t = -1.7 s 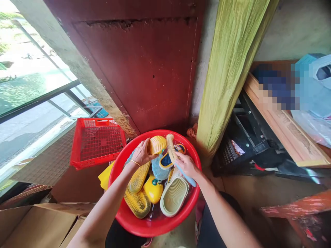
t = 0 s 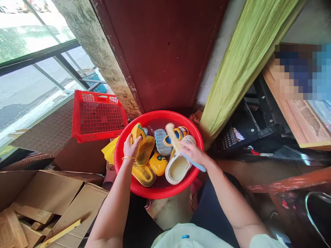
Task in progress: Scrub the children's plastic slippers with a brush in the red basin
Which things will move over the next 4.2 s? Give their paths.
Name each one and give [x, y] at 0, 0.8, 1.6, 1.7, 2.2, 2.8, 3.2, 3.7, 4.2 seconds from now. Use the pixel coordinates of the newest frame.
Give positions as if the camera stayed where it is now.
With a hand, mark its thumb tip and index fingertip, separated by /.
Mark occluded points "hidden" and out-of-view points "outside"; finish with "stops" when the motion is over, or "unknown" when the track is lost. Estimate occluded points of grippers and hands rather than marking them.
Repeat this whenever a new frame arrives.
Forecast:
scrub brush with blue handle: [181, 148] [190, 141] [171, 168] [172, 168] [170, 155] [166, 151] [170, 169] [171, 146] [162, 150]
yellow slipper with teal insole: [148, 147] [138, 144] stops
cream plastic clog: [179, 161] [174, 159] [150, 142] [151, 143] [154, 149] [153, 147] [153, 148] [159, 153] [160, 158]
right hand: [180, 151]/[175, 144] [185, 144]/[185, 134] [171, 173]/[163, 167] [171, 172]/[164, 167] [174, 165]/[171, 148] [164, 155]/[160, 153] [183, 179]/[175, 174] [183, 163]/[176, 155] [174, 163]/[169, 157]

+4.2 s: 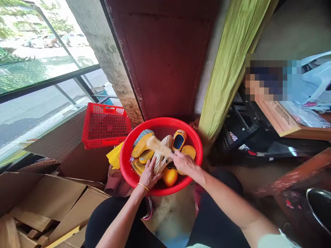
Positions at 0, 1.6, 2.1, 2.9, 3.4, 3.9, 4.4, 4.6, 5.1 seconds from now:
scrub brush with blue handle: [164, 149] [175, 144] [173, 152] [171, 160] [165, 145] [170, 145] [162, 147] [149, 160] [172, 146]
cream plastic clog: [163, 155] hidden [160, 146] [158, 142] [161, 150] [157, 152] [154, 155] [156, 153] [158, 156]
right hand: [176, 161]/[171, 157] [181, 154]/[177, 148] [183, 163]/[178, 162] [181, 164]/[175, 164] [180, 157]/[174, 151] [175, 156]/[170, 148] [169, 159]/[164, 154] [163, 168]/[156, 162] [178, 154]/[174, 149]

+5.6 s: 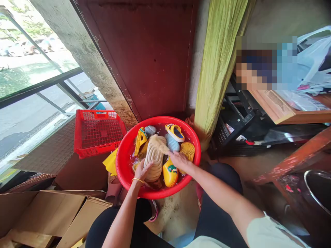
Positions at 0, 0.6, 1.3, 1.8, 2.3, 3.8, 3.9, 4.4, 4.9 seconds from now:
scrub brush with blue handle: [164, 149] [168, 140] [185, 128] [170, 140] [173, 140] [174, 138] [174, 139] [171, 152] [166, 145]
cream plastic clog: [154, 158] [155, 158] [154, 145] [161, 146] [155, 136] [144, 151] [143, 151] [149, 157] [149, 155]
left hand: [153, 163]/[150, 160] [153, 167]/[148, 158] [147, 154]/[149, 148] [156, 155]/[156, 152] [155, 153]/[151, 144] [144, 156]/[147, 153] [142, 156]/[146, 153] [140, 156]/[148, 153] [140, 154]/[149, 151]
right hand: [172, 160]/[166, 156] [179, 153]/[173, 146] [185, 142]/[184, 136] [173, 156]/[171, 145] [168, 152]/[171, 151] [182, 150]/[179, 141] [182, 151]/[178, 141] [180, 164]/[175, 161] [173, 157]/[169, 153]

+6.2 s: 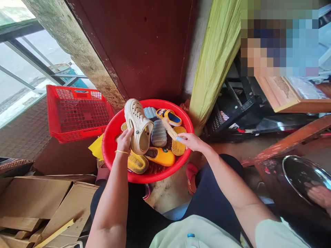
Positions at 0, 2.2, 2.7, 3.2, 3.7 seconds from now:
scrub brush with blue handle: [172, 132] [161, 124] [165, 125] [152, 140] [167, 131]
yellow slipper with green dinosaur: [160, 156] hidden [154, 139] [160, 139] [157, 143]
right hand: [178, 141]/[175, 140] [169, 136]/[165, 131] [171, 139]/[168, 134] [167, 146]/[160, 142] [174, 142]/[169, 136]

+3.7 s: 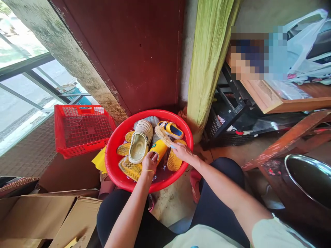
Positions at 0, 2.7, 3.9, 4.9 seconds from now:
scrub brush with blue handle: [167, 139] [157, 136] [161, 132] [168, 128]
yellow slipper with green dinosaur: [158, 151] [154, 157] [142, 146] [158, 146]
yellow slipper with teal insole: [176, 156] [176, 156] [176, 156] [174, 163]
left hand: [154, 152]/[154, 153] [161, 154]/[156, 153] [129, 145]/[135, 142] [171, 162]/[168, 153]
right hand: [174, 149]/[169, 144] [163, 153]/[159, 145] [164, 150]/[163, 138] [169, 139]/[169, 133]

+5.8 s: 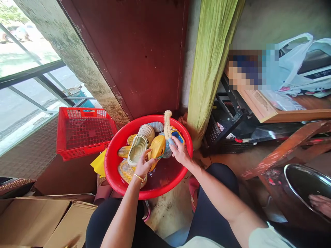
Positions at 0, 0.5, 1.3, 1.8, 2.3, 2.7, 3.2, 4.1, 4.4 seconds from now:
scrub brush with blue handle: [169, 130] [150, 146] [139, 154] [152, 149] [159, 154] [159, 148] [167, 128] [187, 123] [184, 123]
yellow slipper with teal insole: [156, 150] [146, 157] [150, 151] [141, 149] [154, 149] [139, 147] [150, 152] [154, 147] [154, 147]
left hand: [153, 157]/[151, 150] [147, 153]/[148, 152] [153, 164]/[151, 154] [136, 150]/[141, 148] [156, 158]/[152, 150] [130, 150]/[138, 145] [145, 159]/[146, 152] [173, 145]/[168, 138] [174, 138]/[168, 136]
right hand: [170, 145]/[169, 137] [163, 158]/[158, 149] [159, 158]/[153, 152] [162, 165]/[156, 155] [162, 159]/[157, 160] [172, 161]/[166, 153] [171, 141]/[168, 133] [189, 129]/[186, 127] [187, 130]/[185, 128]

